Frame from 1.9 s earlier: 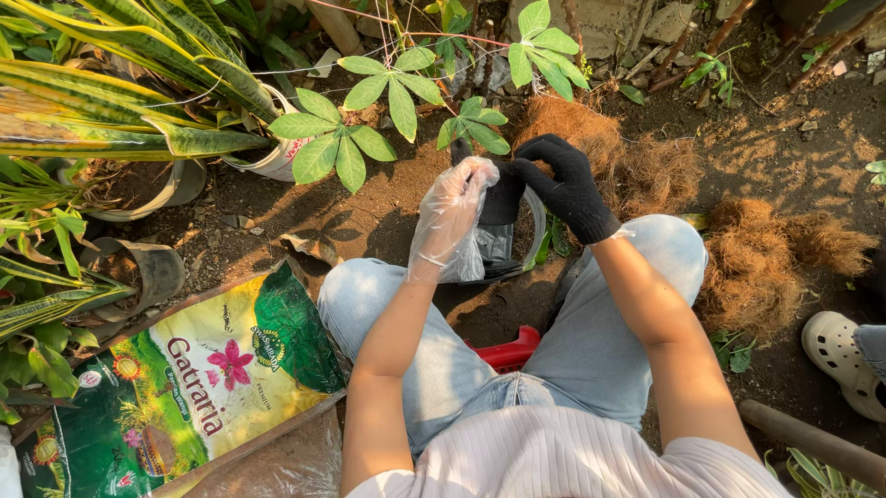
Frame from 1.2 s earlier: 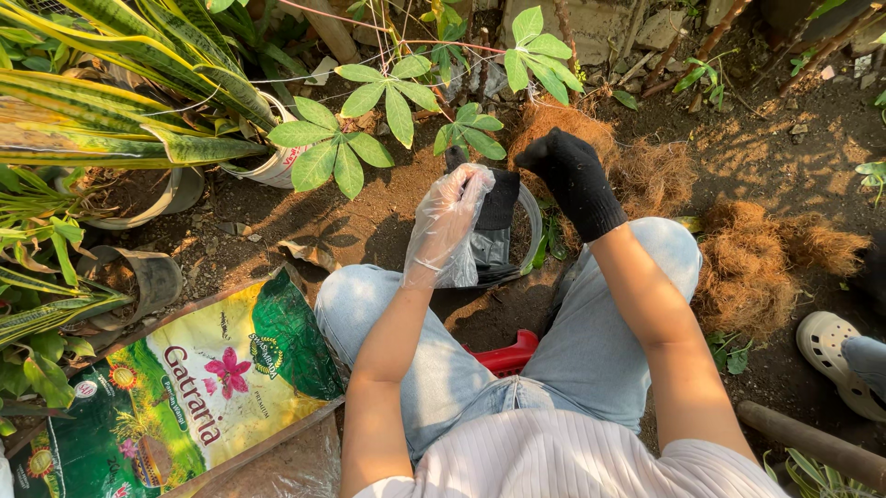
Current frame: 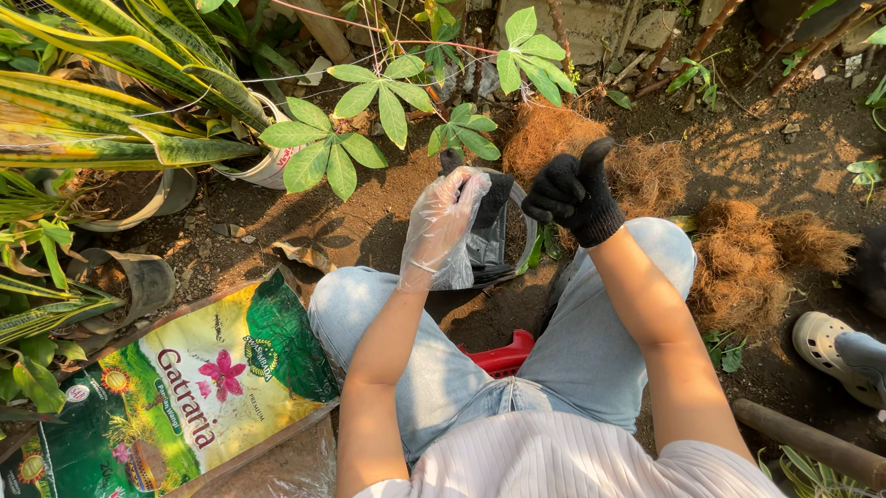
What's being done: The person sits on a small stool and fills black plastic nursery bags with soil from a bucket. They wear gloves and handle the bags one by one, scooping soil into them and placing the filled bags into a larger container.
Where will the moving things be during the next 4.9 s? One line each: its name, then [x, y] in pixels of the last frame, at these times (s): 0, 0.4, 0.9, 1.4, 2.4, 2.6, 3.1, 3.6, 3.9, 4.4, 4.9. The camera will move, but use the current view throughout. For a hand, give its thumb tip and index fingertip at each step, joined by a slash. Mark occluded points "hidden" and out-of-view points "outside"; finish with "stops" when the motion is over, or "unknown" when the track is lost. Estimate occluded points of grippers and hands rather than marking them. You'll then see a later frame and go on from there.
left hand: [480, 180]/[483, 180] [481, 181]/[485, 183] [484, 180]/[486, 184] [474, 178]/[477, 179] [461, 174]/[467, 174] stops
right hand: [611, 137]/[583, 197] [558, 156]/[542, 172] [532, 167]/[528, 126] [543, 164]/[548, 174] [532, 185]/[528, 145] [535, 172]/[529, 157] [567, 148]/[560, 182] [545, 167]/[545, 161] [559, 151]/[553, 174] [541, 159]/[535, 165] [524, 173]/[527, 130]

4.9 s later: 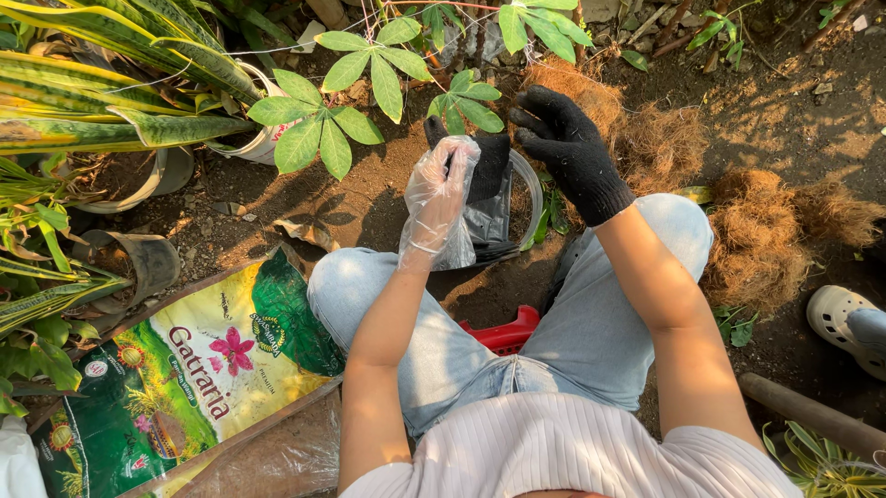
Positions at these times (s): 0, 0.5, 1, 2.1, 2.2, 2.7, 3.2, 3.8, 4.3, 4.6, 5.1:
black knit work glove: [489, 163] [489, 162] [491, 163] [490, 162] [490, 161] [491, 161] [469, 148] [506, 134] [457, 127] [496, 123] [554, 294]
left hand: [466, 148]/[472, 148] [468, 150]/[473, 148] [467, 150]/[472, 148] [467, 148]/[472, 143] [467, 149]/[472, 143] [470, 149]/[475, 146] [471, 149]/[436, 110] [478, 151]/[513, 173] [416, 129]/[444, 129] [497, 166]/[487, 158] [496, 249]/[497, 238]
right hand: [529, 142]/[533, 94] [533, 139]/[530, 107] [532, 135]/[535, 102] [527, 137]/[529, 100] [528, 137]/[530, 99] [527, 137]/[531, 97] [488, 192]/[475, 156] [519, 133]/[501, 125] [502, 156]/[484, 135] [553, 128]/[540, 107] [539, 287]/[528, 281]

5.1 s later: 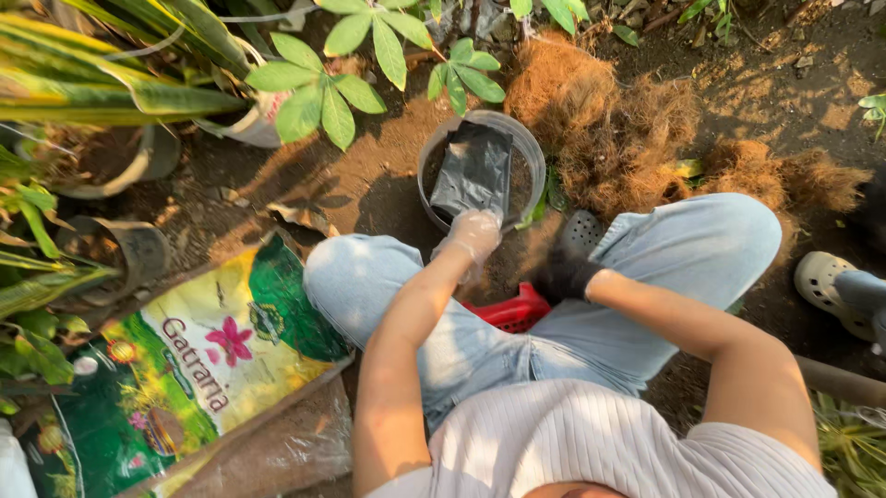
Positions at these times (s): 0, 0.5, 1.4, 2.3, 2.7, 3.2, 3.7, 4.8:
black knit work glove: [556, 274] [845, 209] [540, 227] [503, 138] [470, 131] [485, 131] stops
left hand: [496, 232]/[496, 222] [498, 239]/[493, 229] [493, 230]/[492, 231] [471, 154]/[489, 153] [453, 160]/[458, 133] [470, 138]/[469, 164] [463, 156]/[461, 138] [488, 145]/[482, 135]
right hand: [541, 268]/[529, 262] [634, 151]/[638, 127] [541, 244]/[521, 231] [536, 155]/[504, 109] [521, 155]/[509, 131] [522, 120]/[526, 81] [519, 101]/[515, 81] [515, 125]/[517, 113]

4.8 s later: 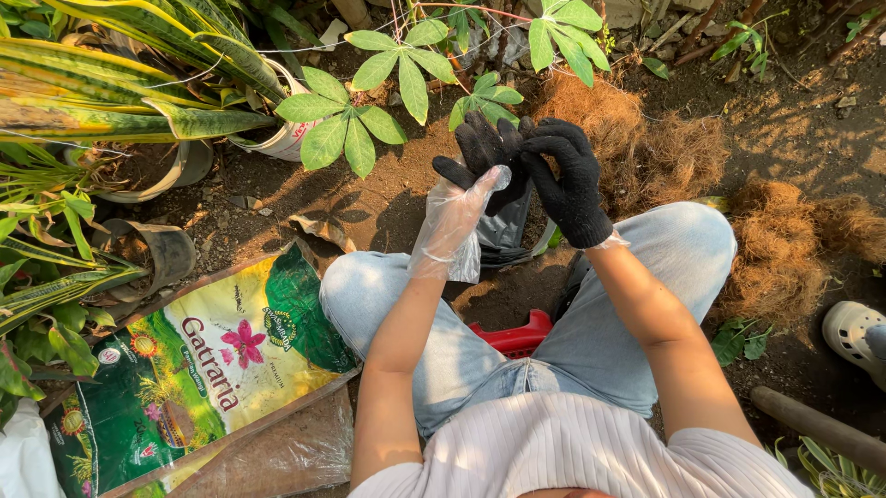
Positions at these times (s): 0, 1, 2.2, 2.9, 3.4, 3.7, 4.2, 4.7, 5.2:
black knit work glove: [496, 159] [496, 157] [501, 165] [489, 155] [462, 170] [464, 162] [505, 153] [498, 159] [501, 165]
left hand: [499, 174]/[494, 163] [499, 178]/[494, 160] [485, 185]/[488, 165] [475, 163]/[474, 153] [462, 157]/[456, 184] [440, 151]/[455, 145] [452, 156]/[433, 148] [514, 186]/[504, 162] [501, 180]/[507, 164]
right hand: [527, 156]/[530, 145] [520, 164]/[522, 153] [543, 144]/[534, 136] [613, 109]/[636, 76] [490, 203]/[482, 174] [504, 184]/[523, 139] [532, 153]/[540, 147] [510, 179]/[521, 168] [524, 167]/[526, 163]

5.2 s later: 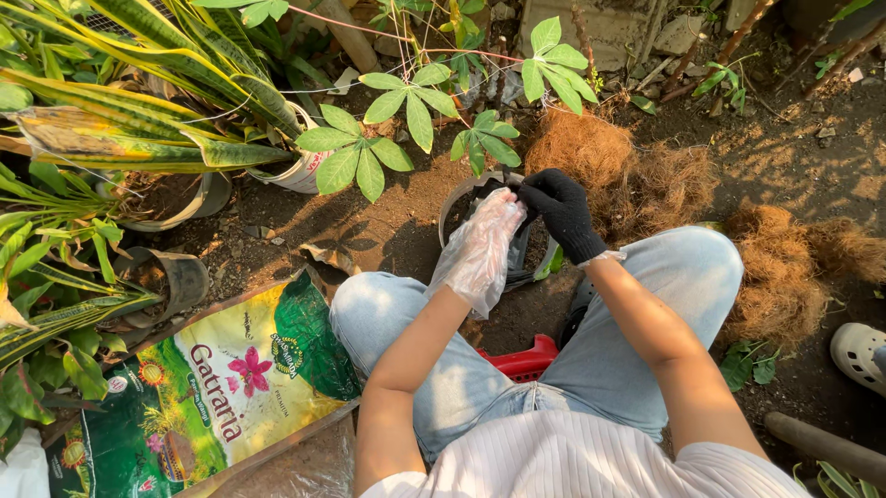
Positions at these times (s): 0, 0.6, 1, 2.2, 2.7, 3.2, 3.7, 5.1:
black knit work glove: [501, 191] [499, 183] [495, 180] [497, 170] [500, 173] [516, 182] [493, 180] [489, 173]
left hand: [502, 205]/[507, 190] [484, 203]/[501, 193] [480, 200]/[499, 189] [484, 182]/[503, 194] [487, 190]/[503, 187] [488, 204]/[498, 195] [494, 196]/[503, 190] [476, 184]/[495, 179]
right hand: [523, 192]/[525, 188] [518, 193]/[520, 185] [517, 193]/[519, 183] [502, 210]/[505, 206] [504, 206]/[507, 207] [495, 220]/[500, 212] [488, 216]/[495, 215] [475, 253]/[461, 233]

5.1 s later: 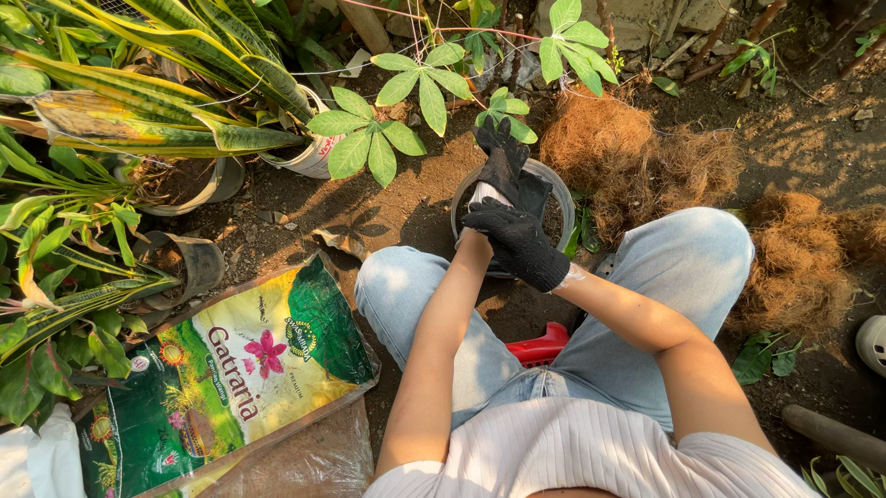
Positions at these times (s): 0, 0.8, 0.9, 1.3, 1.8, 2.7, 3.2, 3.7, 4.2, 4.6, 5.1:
black knit work glove: [503, 158] [473, 143] [474, 144] [463, 128] [490, 139] [474, 192] [474, 188] [484, 197] [469, 197] [440, 187] [426, 174]
left hand: [490, 170]/[510, 165] [462, 170]/[482, 160] [461, 170]/[481, 160] [454, 167]/[477, 155] [458, 166]/[484, 151] [447, 151]/[471, 128] [447, 153]/[471, 129] [451, 147]/[492, 117] [431, 151]/[468, 122] [396, 157]/[415, 128] [389, 146]/[410, 121]
right hand: [486, 239]/[472, 218] [498, 244]/[475, 215] [500, 248]/[474, 220] [464, 306]/[451, 276] [489, 207]/[487, 186] [474, 257]/[468, 245] [485, 247]/[476, 233] [554, 156]/[553, 144] [539, 169]/[547, 156] [465, 254]/[459, 237] [464, 349]/[461, 335]

